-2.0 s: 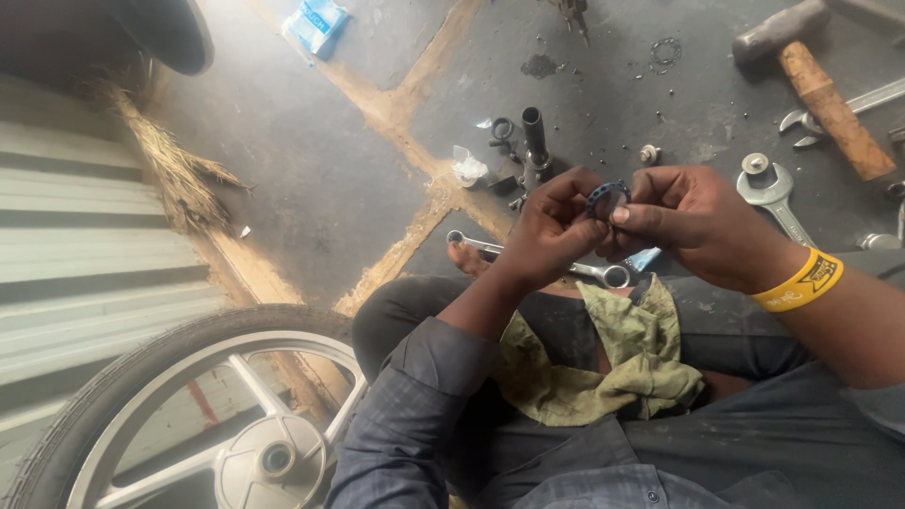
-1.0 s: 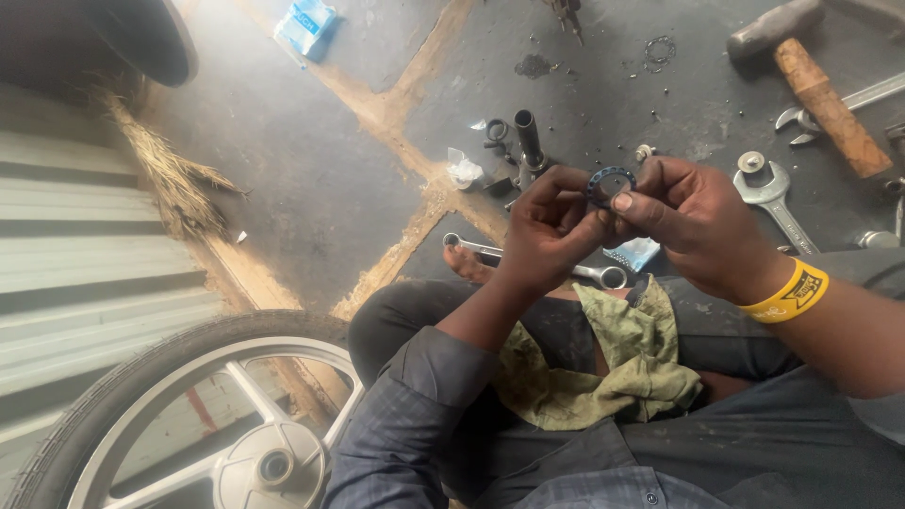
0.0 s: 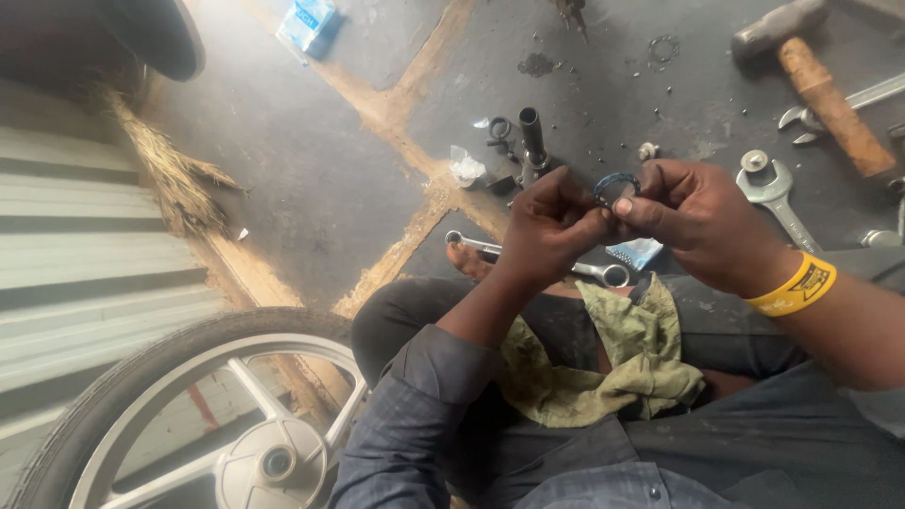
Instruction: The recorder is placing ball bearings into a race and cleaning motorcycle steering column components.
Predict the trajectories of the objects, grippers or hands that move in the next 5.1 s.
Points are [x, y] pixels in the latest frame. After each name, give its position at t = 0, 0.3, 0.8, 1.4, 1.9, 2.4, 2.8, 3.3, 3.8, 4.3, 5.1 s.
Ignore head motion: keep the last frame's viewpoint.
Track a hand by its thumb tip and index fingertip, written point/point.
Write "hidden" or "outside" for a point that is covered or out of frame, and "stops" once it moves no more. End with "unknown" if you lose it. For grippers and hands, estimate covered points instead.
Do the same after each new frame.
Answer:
dark blue ball bearing retainer ring: [615, 192] [626, 173] [627, 167] [638, 196] [629, 207] [629, 204] [628, 202] [628, 183] [627, 186] [624, 188] [619, 197]
left hand: [609, 211]/[583, 215] [611, 201]/[592, 209] [598, 190]/[600, 179] [610, 214]/[611, 202] [605, 217]/[606, 211] [606, 221]/[605, 213] [606, 215]/[604, 210] [602, 206]/[603, 194] [606, 204]/[602, 196] [602, 200]/[598, 192] [607, 215]/[599, 209]
right hand: [629, 205]/[634, 215] [628, 202]/[644, 211] [649, 197]/[632, 196] [656, 201]/[668, 216] [645, 210]/[660, 229] [645, 206]/[655, 223] [642, 207]/[651, 223] [646, 183]/[636, 195] [643, 190]/[637, 201] [633, 201]/[641, 213] [630, 198]/[625, 219]

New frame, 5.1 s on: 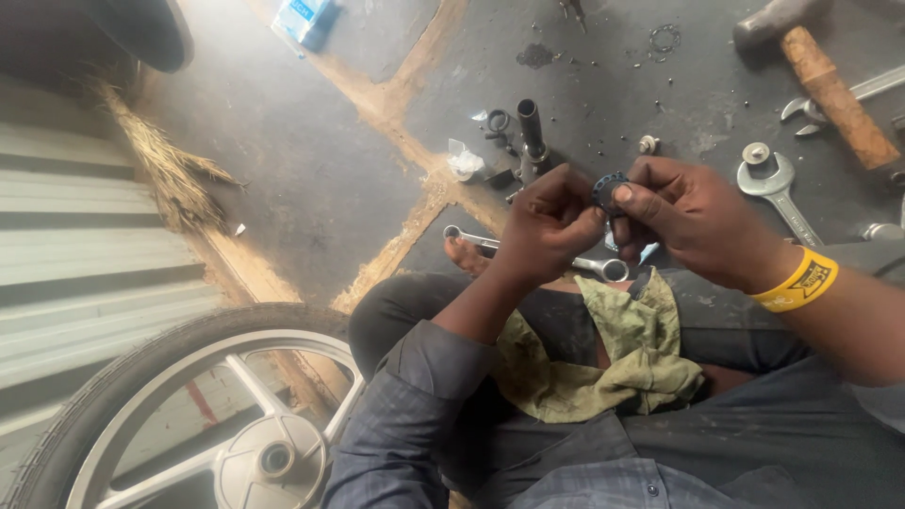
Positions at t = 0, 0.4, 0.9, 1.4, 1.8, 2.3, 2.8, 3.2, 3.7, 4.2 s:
dark blue ball bearing retainer ring: [612, 194] [612, 191] [612, 178] [616, 176] [616, 172] [612, 170] [607, 183] [612, 191] [617, 177] [620, 184]
left hand: [601, 213]/[593, 207] [599, 211]/[600, 194] [604, 208]/[604, 186] [607, 204]/[605, 186] [601, 197]/[594, 191] [597, 191]/[594, 194] [594, 202]/[598, 190] [599, 218]/[604, 194] [601, 216]/[603, 187] [601, 202]/[600, 191]
right hand: [624, 195]/[619, 216] [629, 191]/[616, 214] [633, 183]/[618, 201] [642, 180]/[616, 195] [634, 181]/[618, 194] [617, 183]/[616, 196] [621, 197]/[616, 213] [641, 183]/[617, 204] [639, 172]/[618, 196] [631, 206]/[645, 207]

